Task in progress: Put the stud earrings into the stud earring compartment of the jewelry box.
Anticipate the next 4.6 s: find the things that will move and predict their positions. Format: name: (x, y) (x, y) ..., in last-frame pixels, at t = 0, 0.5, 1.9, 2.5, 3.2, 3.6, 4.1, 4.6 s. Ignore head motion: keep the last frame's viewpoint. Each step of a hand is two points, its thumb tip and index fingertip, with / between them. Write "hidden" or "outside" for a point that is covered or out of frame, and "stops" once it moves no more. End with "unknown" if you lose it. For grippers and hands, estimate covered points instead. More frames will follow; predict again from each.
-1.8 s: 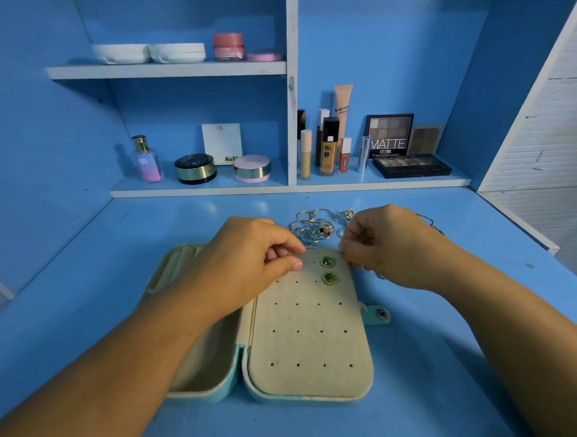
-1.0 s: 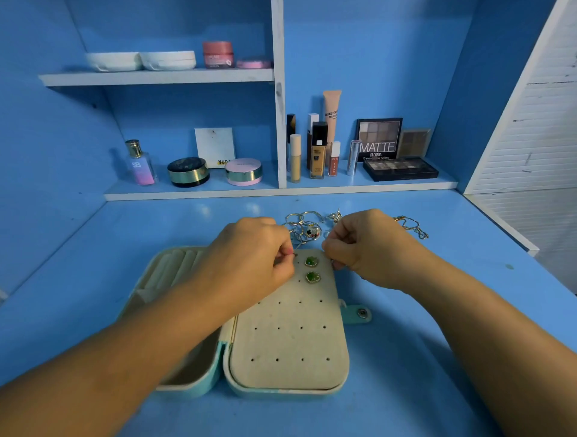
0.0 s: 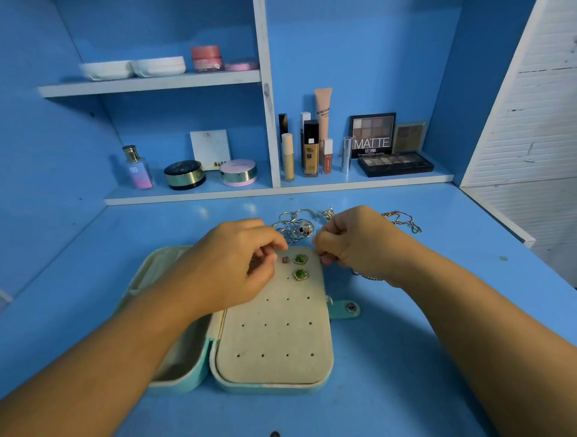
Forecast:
beige perforated earring panel: (276, 320) (271, 304) (233, 289) (238, 288) (240, 288) (251, 293) (275, 319) (276, 318)
small silver stud earring: (286, 260) (279, 236) hidden hidden hidden (255, 229) (282, 258) (282, 258)
left hand: (272, 254)/(287, 250) (276, 240)/(285, 218) (234, 229)/(246, 212) (236, 227)/(248, 211) (237, 229)/(249, 211) (252, 233)/(262, 209) (269, 280)/(269, 229) (273, 281)/(272, 231)
right hand: (315, 237)/(319, 253) (309, 206)/(307, 219) (248, 220)/(244, 228) (244, 220)/(241, 228) (242, 222)/(241, 225) (284, 192)/(275, 181) (292, 273)/(286, 246) (264, 211)/(258, 209)

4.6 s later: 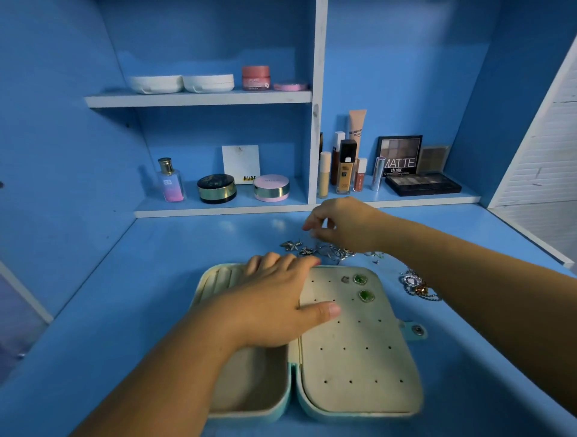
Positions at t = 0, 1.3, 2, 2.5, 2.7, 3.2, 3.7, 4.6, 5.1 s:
left hand: (341, 301)/(326, 249) (349, 300)/(343, 267) (350, 291)/(352, 291) (343, 281)/(341, 286) (339, 285)/(342, 284) (347, 296)/(349, 286) (337, 289)/(345, 284) (347, 295)/(354, 290) (352, 295)/(355, 288)
right hand: (311, 228)/(302, 225) (395, 243)/(386, 241) (371, 257)/(370, 255) (372, 255)/(373, 260) (370, 255)/(374, 263) (370, 243)/(370, 255) (370, 241)/(365, 255) (357, 244)/(355, 254) (362, 243)/(360, 252)

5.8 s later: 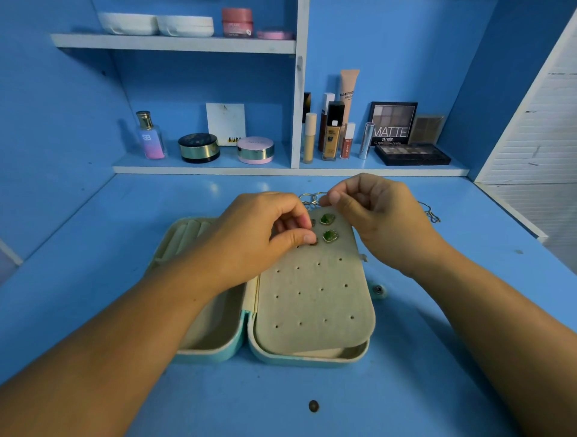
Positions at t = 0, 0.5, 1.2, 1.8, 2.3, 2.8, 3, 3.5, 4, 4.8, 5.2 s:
beige perforated earring panel: (314, 283) (307, 272) (271, 259) (275, 257) (277, 257) (278, 258) (278, 258) (284, 259) (315, 283) (313, 291) (313, 291)
small silver stud earring: (313, 242) (306, 229) hidden hidden hidden hidden hidden hidden (313, 250) stops
left hand: (316, 238)/(310, 230) (306, 228)/(312, 181) (265, 219)/(281, 183) (267, 221)/(280, 183) (275, 219)/(283, 181) (268, 222)/(279, 184) (270, 221)/(280, 183) (280, 224)/(285, 182) (298, 251)/(302, 210) (306, 259)/(303, 220) (308, 259)/(305, 220)
right hand: (331, 195)/(327, 201) (337, 182)/(335, 187) (296, 211)/(292, 214) (288, 213)/(279, 217) (281, 214)/(275, 221) (282, 215)/(280, 217) (279, 214)/(276, 221) (282, 216)/(281, 220) (326, 237)/(316, 211) (371, 190)/(366, 189) (371, 192)/(369, 194)

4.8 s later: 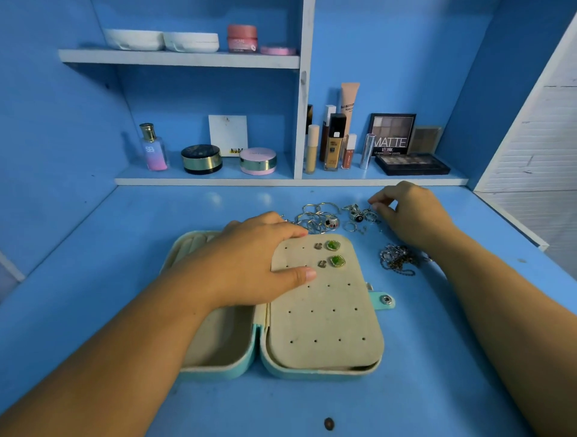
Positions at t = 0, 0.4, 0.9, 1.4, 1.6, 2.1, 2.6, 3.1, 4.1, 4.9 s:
beige perforated earring panel: (324, 304) (324, 304) (324, 304) (324, 304) (324, 304) (324, 304) (324, 304) (324, 304) (320, 304) (324, 291)
oblong metal stud earring: hidden hidden hidden hidden hidden (361, 201) (310, 229) (306, 234) (302, 241) (301, 236)
left hand: (316, 272)/(311, 232) (318, 272)/(312, 232) (319, 273)/(312, 232) (319, 273)/(313, 233) (317, 273)/(313, 232) (322, 275)/(313, 231) (320, 242)/(312, 233) (307, 237)/(304, 240) (299, 240)/(306, 237) (296, 232)/(308, 218)
right hand: (375, 201)/(370, 199) (375, 202)/(373, 205) (377, 200)/(372, 202) (373, 205)/(367, 204) (374, 206)/(371, 206) (361, 194)/(360, 200) (311, 224)/(310, 226) (321, 221)/(319, 216) (335, 224)/(328, 224) (336, 204)/(327, 202)

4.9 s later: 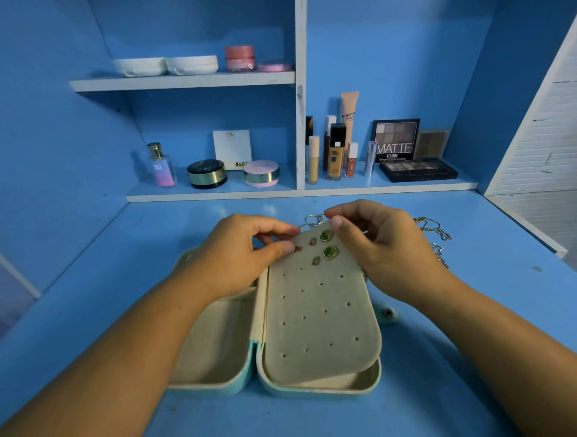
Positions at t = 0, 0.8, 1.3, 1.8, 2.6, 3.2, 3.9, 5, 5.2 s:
beige perforated earring panel: (321, 305) (284, 287) (282, 287) (282, 286) (281, 287) (278, 286) (278, 288) (282, 289) (286, 290)
left hand: (294, 244)/(304, 230) (271, 238)/(282, 229) (267, 238)/(277, 227) (266, 237)/(277, 227) (267, 238)/(277, 227) (266, 239)/(275, 228) (269, 237)/(279, 227) stops
right hand: (330, 216)/(322, 214) (392, 229)/(385, 230) (377, 236)/(374, 233) (368, 237)/(365, 232) (368, 237)/(366, 233) (329, 218)/(329, 223) (285, 233)/(280, 243) (279, 239)/(275, 240) (301, 214)/(291, 198)

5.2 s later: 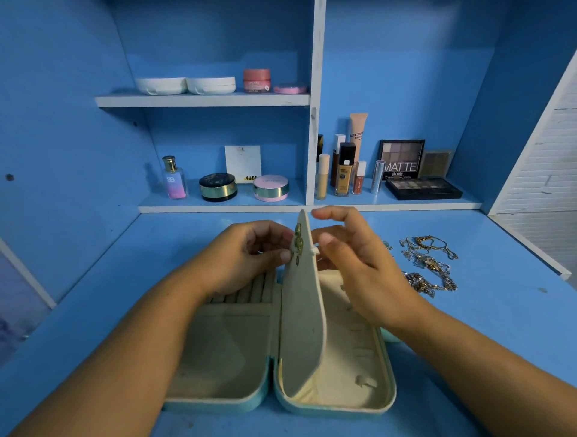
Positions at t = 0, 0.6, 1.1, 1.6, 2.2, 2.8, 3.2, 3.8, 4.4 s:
beige perforated earring panel: (302, 306) (334, 335) stops
oblong metal stud earring: hidden hidden hidden hidden hidden (354, 226) (299, 253) (299, 256) (300, 259)
left hand: (286, 256)/(297, 242) (316, 299)/(318, 257) (317, 294)/(319, 260) (310, 296)/(315, 261) (308, 293)/(312, 260) (307, 293)/(315, 272) (303, 263)/(301, 257) (296, 260)/(295, 257) (301, 264)/(297, 253)
right hand: (319, 233)/(308, 217) (343, 273)/(340, 275) (415, 224)/(399, 219) (392, 227)/(383, 225) (382, 229)/(376, 231) (361, 221)/(355, 225) (310, 251)/(305, 251) (301, 254)/(297, 259) (303, 249)/(295, 264)

